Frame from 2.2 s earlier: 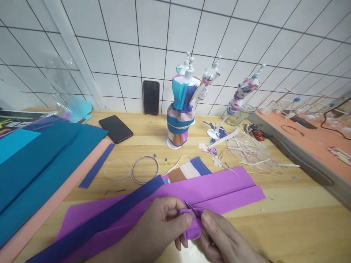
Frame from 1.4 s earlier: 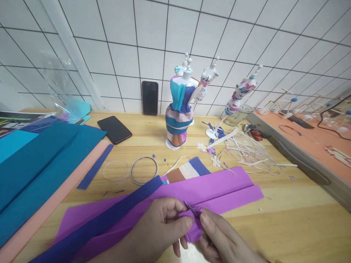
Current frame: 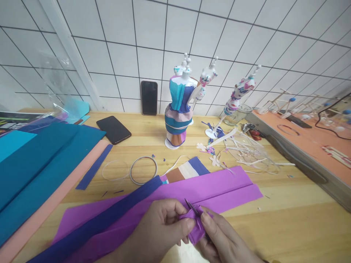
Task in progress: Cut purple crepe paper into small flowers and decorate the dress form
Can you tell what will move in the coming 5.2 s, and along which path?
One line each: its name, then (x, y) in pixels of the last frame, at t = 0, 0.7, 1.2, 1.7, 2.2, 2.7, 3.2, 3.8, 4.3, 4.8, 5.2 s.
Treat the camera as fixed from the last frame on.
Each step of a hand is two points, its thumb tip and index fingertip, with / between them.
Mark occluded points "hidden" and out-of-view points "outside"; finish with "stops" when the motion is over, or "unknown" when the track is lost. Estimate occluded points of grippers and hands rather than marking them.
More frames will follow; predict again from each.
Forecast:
small folded purple crepe paper piece: (195, 227) (196, 228) (197, 229) (198, 230) (198, 230) (197, 231) (196, 233) (193, 235) (192, 236) (191, 233) (191, 238)
small black thread snips: (198, 216) (198, 216) (199, 214) (199, 214) (199, 216) (198, 217) (198, 219) (197, 222) (196, 224) stops
left hand: (198, 222)/(191, 229) (196, 214)/(190, 226) (197, 217)/(194, 231) (196, 215)/(193, 232) (195, 216)/(191, 232) (196, 219)/(190, 231) (197, 221)/(189, 235) (192, 225)/(188, 233) (190, 225)/(186, 232) (189, 224)/(185, 230) (189, 228)/(186, 234)
right hand: (202, 213)/(184, 216) (200, 244)/(185, 227) (203, 216)/(186, 217) (202, 214)/(190, 228) unknown

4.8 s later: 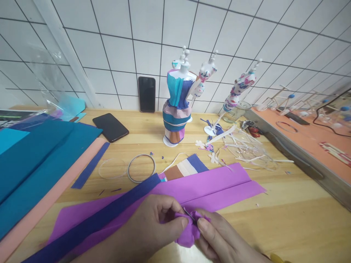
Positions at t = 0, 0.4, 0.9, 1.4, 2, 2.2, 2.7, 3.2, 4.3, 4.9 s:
small folded purple crepe paper piece: (189, 231) (189, 235) (188, 230) (185, 225) (186, 233) (186, 236) (186, 206) (175, 199) (183, 212) (183, 212)
small black thread snips: (194, 221) (194, 223) (194, 219) (195, 216) (202, 212) (204, 219) (213, 206) (202, 219) (198, 223) (198, 223)
left hand: (187, 222)/(183, 228) (187, 226)/(184, 232) (188, 222)/(183, 226) (188, 215)/(184, 224) (190, 223)/(184, 229) (190, 225)/(185, 230) (193, 213)/(189, 221) (182, 201)/(177, 211) (188, 221)/(191, 223) (187, 220)/(191, 223)
right hand: (202, 218)/(190, 239) (200, 221)/(189, 239) (203, 222)/(188, 228) (201, 214)/(188, 230) (199, 221)/(202, 239) (190, 227)/(197, 238) (192, 208)/(196, 225) (201, 202)/(189, 227) (202, 212)/(191, 245) (194, 242)/(186, 239)

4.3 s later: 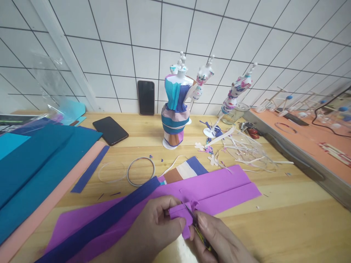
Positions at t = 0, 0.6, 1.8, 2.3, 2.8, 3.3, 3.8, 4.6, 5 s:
left hand: (187, 225)/(191, 227) (186, 224)/(190, 227) (186, 222)/(193, 220) (186, 220)/(194, 218) (184, 218)/(188, 219) (183, 218)/(181, 221) (189, 222)/(191, 226) (188, 226)/(191, 230) (188, 226)/(186, 231)
right hand: (200, 215)/(190, 250) (193, 246)/(185, 243) (199, 223)/(192, 248) unknown

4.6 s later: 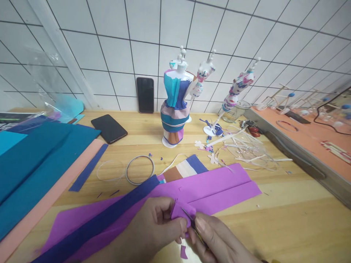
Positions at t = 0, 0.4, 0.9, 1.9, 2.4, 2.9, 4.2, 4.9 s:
small black thread snips: (194, 224) (193, 224) (193, 222) (193, 216) stops
left hand: (188, 225)/(190, 229) (187, 226)/(185, 230) (186, 213)/(190, 228) (180, 198)/(183, 222) (183, 211)/(183, 224) (183, 211)/(183, 225) (185, 213)/(184, 225) (184, 212)/(187, 221)
right hand: (197, 220)/(174, 241) (201, 223)/(173, 240) (200, 219)/(177, 237) (199, 216)/(197, 235) (198, 219)/(192, 235) (196, 218)/(192, 236) (189, 215)/(178, 241) (196, 215)/(192, 238)

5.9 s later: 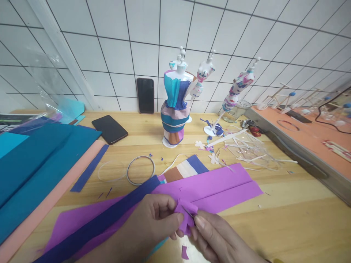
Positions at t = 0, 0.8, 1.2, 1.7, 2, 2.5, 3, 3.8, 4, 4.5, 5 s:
small folded purple crepe paper piece: (186, 215) (186, 216) (188, 220) (189, 222) (189, 221) (190, 221) (191, 221) (191, 220) (190, 221) (192, 223) (191, 225)
left hand: (185, 219)/(185, 229) (191, 224)/(190, 231) (194, 220)/(191, 229) (193, 223)/(190, 232) (194, 222)/(192, 236) (193, 219)/(191, 232) (193, 220)/(188, 228) (194, 219)/(187, 229) (194, 218)/(188, 229) (195, 222)/(188, 232) (195, 225)/(187, 233)
right hand: (200, 220)/(189, 244) (196, 215)/(179, 241) (203, 213)/(175, 251) (195, 219)/(172, 232) (200, 213)/(171, 241) (202, 214)/(174, 248) (206, 211)/(174, 250) (207, 211)/(176, 250) (203, 212)/(177, 247) (198, 215)/(176, 243) (198, 215)/(174, 244)

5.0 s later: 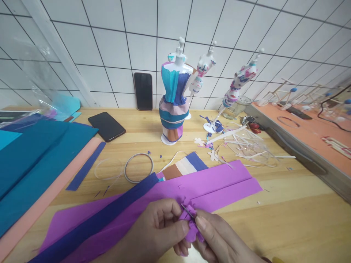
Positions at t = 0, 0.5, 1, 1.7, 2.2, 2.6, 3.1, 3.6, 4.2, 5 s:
small folded purple crepe paper piece: (190, 224) (191, 227) (191, 227) (190, 228) (187, 225) (187, 224) (187, 224) (186, 227) (186, 225) (183, 220)
left hand: (194, 224)/(186, 232) (194, 231)/(187, 234) (192, 230)/(184, 231) (194, 232)/(185, 233) (189, 223)/(181, 229) (190, 221)/(181, 226) (190, 221)/(182, 226) (190, 226)/(182, 230) (188, 221)/(181, 227) (184, 215)/(179, 223)
right hand: (197, 214)/(172, 243) (195, 218)/(170, 239) (196, 219)/(171, 233) (188, 252)/(178, 244) (197, 214)/(189, 246) (195, 214)/(187, 248) (196, 212)/(188, 249) (190, 222)/(183, 249) (198, 214)/(185, 251) (192, 216)/(198, 250)

